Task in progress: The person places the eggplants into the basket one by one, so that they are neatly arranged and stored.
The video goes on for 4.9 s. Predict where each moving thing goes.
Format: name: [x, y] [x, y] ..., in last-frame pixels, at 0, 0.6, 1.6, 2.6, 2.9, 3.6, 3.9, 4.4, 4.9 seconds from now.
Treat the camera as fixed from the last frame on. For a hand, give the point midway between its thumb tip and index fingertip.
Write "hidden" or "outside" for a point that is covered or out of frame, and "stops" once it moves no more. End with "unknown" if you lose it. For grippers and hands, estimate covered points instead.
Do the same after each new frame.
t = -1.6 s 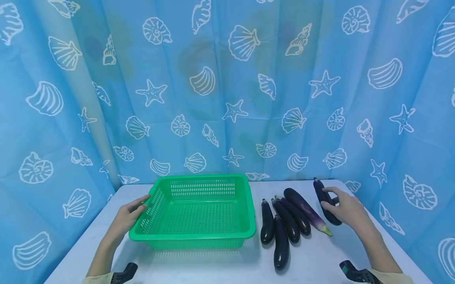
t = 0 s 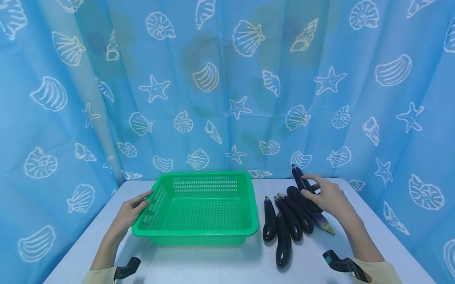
small dark purple eggplant: [305, 189] [294, 187] [278, 182] [256, 185] [252, 186] [242, 190] [237, 192] [230, 196] [222, 202]
right hand: [303, 182] [293, 179] [277, 174] [256, 178] [252, 179] [241, 183] [236, 185] [230, 188] [221, 193]

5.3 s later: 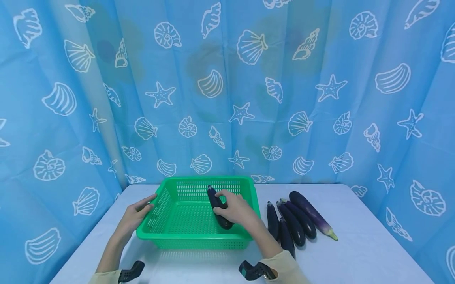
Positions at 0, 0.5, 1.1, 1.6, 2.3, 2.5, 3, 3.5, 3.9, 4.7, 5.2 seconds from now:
small dark purple eggplant: [218, 208] [212, 210] [205, 214] [198, 216] [195, 219] [192, 221] [188, 224] [184, 225] [183, 222] [184, 218] [180, 216]
right hand: [219, 200] [212, 201] [205, 206] [199, 209] [196, 213] [194, 214] [190, 218] [186, 217] [186, 214] [189, 211] [186, 209]

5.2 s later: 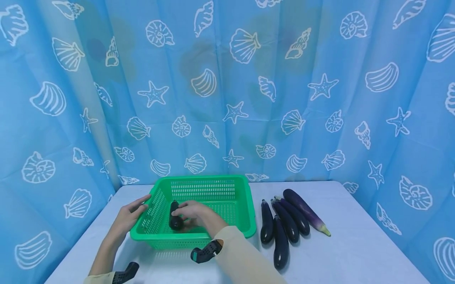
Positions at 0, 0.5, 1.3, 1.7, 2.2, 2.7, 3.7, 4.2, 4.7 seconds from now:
right hand: [181, 208] [179, 209] [181, 207] [191, 199] [204, 198] [212, 199] [240, 198] [261, 189] [272, 189]

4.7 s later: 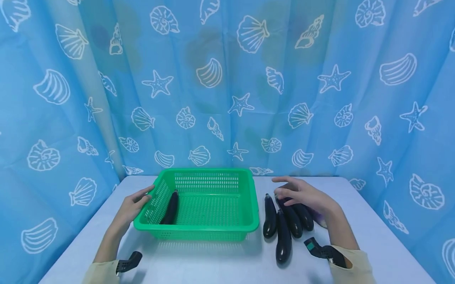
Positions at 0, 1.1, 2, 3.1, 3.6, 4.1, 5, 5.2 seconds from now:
large purple eggplant with pale green stem: [313, 210] [313, 210] [313, 210] [313, 210] [310, 205] [311, 203] [305, 192] [302, 192]
right hand: [276, 183] [302, 185] [304, 194] [306, 196] [307, 195] [309, 192] [303, 183] [300, 182]

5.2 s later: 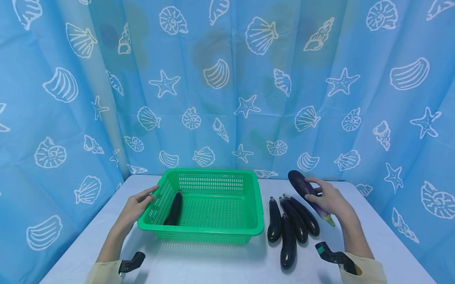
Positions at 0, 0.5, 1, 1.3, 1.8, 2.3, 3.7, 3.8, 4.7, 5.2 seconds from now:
large purple eggplant with pale green stem: [310, 196] [303, 194] [294, 194] [289, 195] [282, 197] [276, 199] [266, 200] [266, 200] [252, 197] [247, 198]
right hand: [306, 186] [299, 184] [291, 183] [287, 183] [280, 186] [275, 187] [265, 187] [264, 187] [251, 185] [245, 186]

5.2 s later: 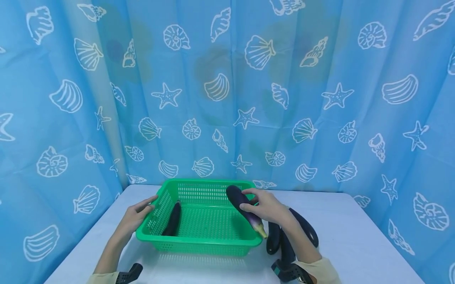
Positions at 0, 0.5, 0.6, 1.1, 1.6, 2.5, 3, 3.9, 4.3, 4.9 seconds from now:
large purple eggplant with pale green stem: [245, 209] [239, 210] [237, 210] [229, 207] [221, 209] [210, 214] [205, 216] [198, 219] [193, 220] [191, 218]
right hand: [244, 196] [237, 197] [236, 198] [229, 195] [222, 197] [211, 202] [207, 204] [200, 208] stops

